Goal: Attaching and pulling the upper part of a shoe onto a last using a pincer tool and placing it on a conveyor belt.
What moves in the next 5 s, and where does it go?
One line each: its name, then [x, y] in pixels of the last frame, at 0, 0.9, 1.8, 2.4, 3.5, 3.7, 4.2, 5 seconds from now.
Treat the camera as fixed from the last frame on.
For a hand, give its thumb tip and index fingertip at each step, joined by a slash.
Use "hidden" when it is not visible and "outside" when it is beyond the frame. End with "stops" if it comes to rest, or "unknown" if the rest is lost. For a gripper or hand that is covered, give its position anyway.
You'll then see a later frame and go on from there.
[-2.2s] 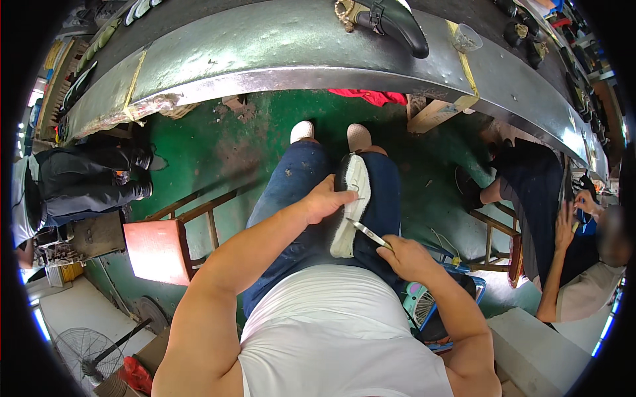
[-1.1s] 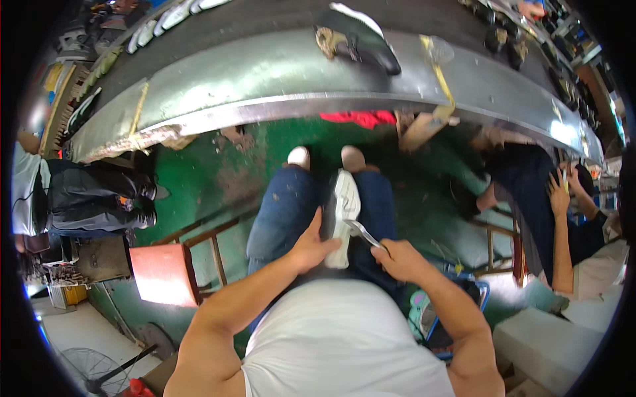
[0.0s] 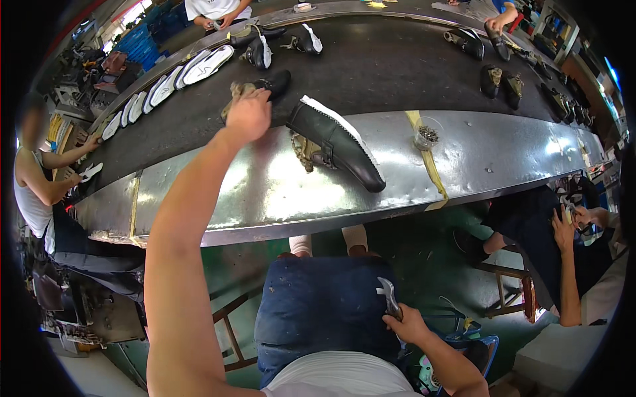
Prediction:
metal lasting pincers: [392, 302] [395, 308] [366, 322] [356, 294] [363, 269] [359, 261] [382, 302] [377, 303]
black loafer on a last: [260, 92] [264, 220] stops
black loafer on a last: [336, 142] [340, 300] [344, 320] [336, 307] [343, 310] [345, 310] [344, 312] [350, 305]
left hand: [268, 110]/[266, 94] [335, 288]/[327, 245] [336, 300]/[332, 273] [318, 291]/[326, 262] [340, 281]/[340, 265] [341, 283]/[339, 265] [340, 337]/[315, 295] [333, 311]/[335, 297]
right hand: [385, 318]/[391, 317] [387, 322]/[388, 317] [369, 342]/[364, 342] [357, 306]/[362, 298] [349, 297]/[366, 282] [351, 287]/[362, 274] [366, 335]/[369, 315] [363, 325]/[367, 316]

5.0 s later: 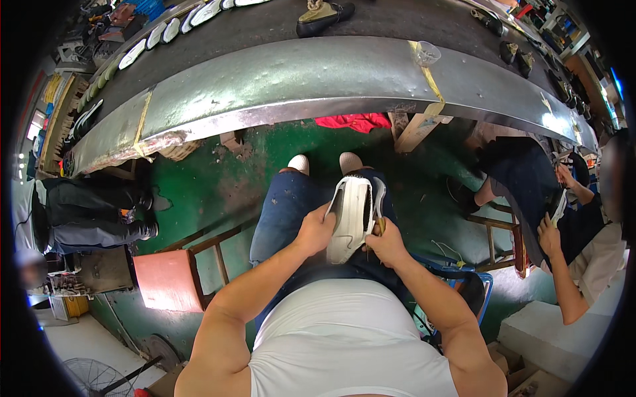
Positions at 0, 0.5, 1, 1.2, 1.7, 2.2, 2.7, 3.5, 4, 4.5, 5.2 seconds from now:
metal lasting pincers: [379, 212] [379, 245] [355, 245] [364, 239] [384, 212] [365, 208] [394, 226] [372, 232] [353, 226] [370, 225] [373, 219]
black loafer on a last: [350, 218] [351, 218] [350, 212] [349, 212] [354, 211] [348, 217] [344, 197] [347, 219] stops
left hand: [334, 218]/[336, 205] [342, 249]/[329, 217] [320, 213]/[325, 211] [324, 214]/[325, 208] [346, 227]/[351, 202] [337, 232]/[321, 212] [324, 221]/[313, 178] [332, 220]/[332, 221] [322, 208]/[334, 204] [340, 203]/[337, 197] [347, 211]/[341, 206]
right hand: [364, 236]/[368, 227] [387, 254]/[385, 241] [365, 257]/[368, 249] [375, 250]/[375, 234] [388, 230]/[394, 230] [371, 224]/[380, 227] [389, 240]/[385, 239] [382, 248]/[377, 230] [358, 245]/[367, 244] [379, 237]/[372, 244] [379, 236]/[387, 240]

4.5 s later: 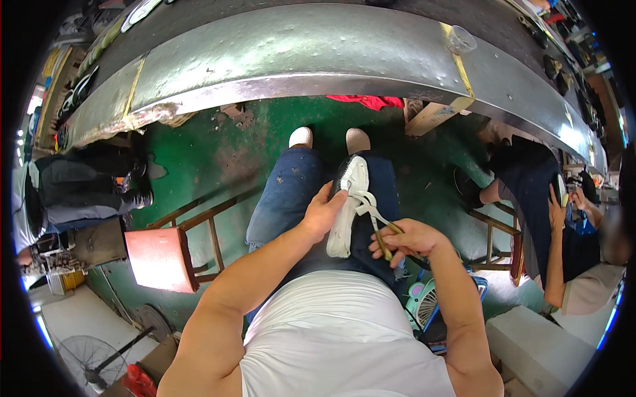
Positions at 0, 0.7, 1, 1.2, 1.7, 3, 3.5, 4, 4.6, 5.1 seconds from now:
metal lasting pincers: [376, 218] [379, 213] [365, 235] [365, 238] [370, 247] [392, 224] [375, 254] [378, 249] [376, 245] [372, 218]
black loafer on a last: [348, 205] [346, 208] [345, 207] [346, 207] [351, 209] [350, 193] [348, 105] [345, 105] outside outside
left hand: [345, 191]/[342, 181] [351, 200]/[345, 192] [352, 199]/[348, 191] [353, 201]/[348, 191] [352, 207]/[339, 188] [342, 219]/[343, 188] [313, 88]/[363, 93] [318, 90]/[360, 95] outside outside
right hand: [383, 234]/[375, 239] [384, 233]/[392, 237] [377, 250]/[379, 236] [376, 252]/[374, 237] [380, 264]/[383, 255] [393, 232]/[388, 245] [381, 267]/[394, 260] [384, 267]/[395, 255] [383, 262]/[395, 248] [383, 235]/[394, 224]

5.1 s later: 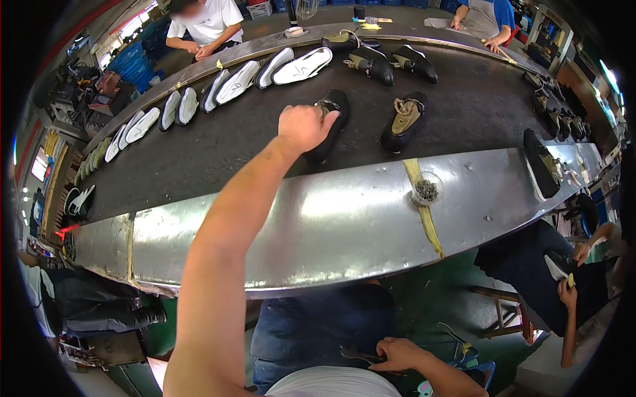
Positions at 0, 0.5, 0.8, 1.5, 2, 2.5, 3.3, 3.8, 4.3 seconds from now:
metal lasting pincers: [362, 356] [359, 334] hidden hidden hidden [391, 308] [374, 331] [355, 341] [332, 358]
black loafer on a last: [327, 126] [344, 125] stops
black loafer on a last: [303, 66] [303, 66] [311, 68] [213, 213] [214, 245] [356, 347] [356, 367] [347, 374] [335, 383]
black loafer on a last: [273, 67] [273, 67] [280, 63] [187, 196] [175, 235] [180, 246] stops
left hand: [333, 114]/[313, 116] [292, 77]/[270, 71] [297, 75]/[273, 79] [193, 234]/[176, 238] [213, 256]/[187, 235] [337, 383]/[314, 353] [317, 370]/[314, 355] [313, 351]/[317, 354] [293, 356]/[286, 350]
right hand: [371, 370]/[383, 355] [362, 344]/[377, 334] [363, 335]/[363, 316] [361, 374]/[374, 361] [370, 383]/[376, 373] [399, 313]/[377, 324] [373, 353]/[366, 340] [353, 371]/[356, 353] [335, 388]/[338, 366]

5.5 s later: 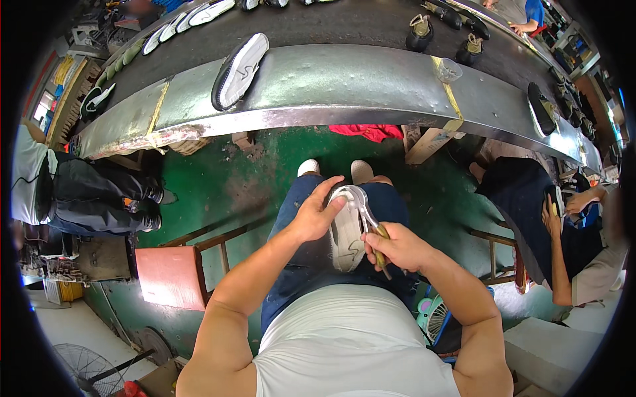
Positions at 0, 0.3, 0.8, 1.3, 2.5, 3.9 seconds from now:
metal lasting pincers: [371, 222] [363, 211] [369, 220] [371, 191] [390, 259] [404, 237]
black loafer on a last: [347, 228] [346, 228] [345, 227] [350, 225] [370, 228] [371, 226]
left hand: [344, 201]/[343, 180] [340, 196]/[340, 178] [338, 196]/[338, 180] [348, 201]/[348, 180] [357, 261]/[347, 221] [362, 241]/[373, 220]
right hand: [367, 238]/[367, 248] [364, 227]/[370, 226] [379, 238]/[384, 235] [371, 209]/[375, 210] [396, 269]/[399, 261] [407, 259]/[410, 260]

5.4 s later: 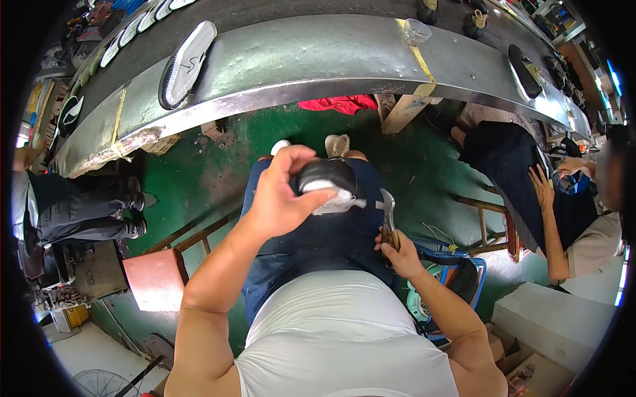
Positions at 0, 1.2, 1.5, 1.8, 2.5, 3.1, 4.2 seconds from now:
metal lasting pincers: [389, 220] [345, 208] [344, 213] [360, 220] [359, 185] [348, 235] [381, 223]
black loafer on a last: [328, 187] [331, 206] [331, 201] [337, 207] [339, 207] [336, 206] [333, 200]
left hand: [329, 195]/[313, 152] [312, 191]/[329, 189] [322, 188]/[322, 178] [332, 191]/[332, 181] [342, 194]/[332, 184] [345, 194]/[344, 188] [325, 222]/[315, 190]
right hand: [383, 242]/[380, 233] [354, 225]/[361, 222] [341, 232]/[344, 234] [361, 228]/[353, 238] [367, 200]/[378, 208] [367, 245]/[369, 234] [377, 235]/[377, 242]

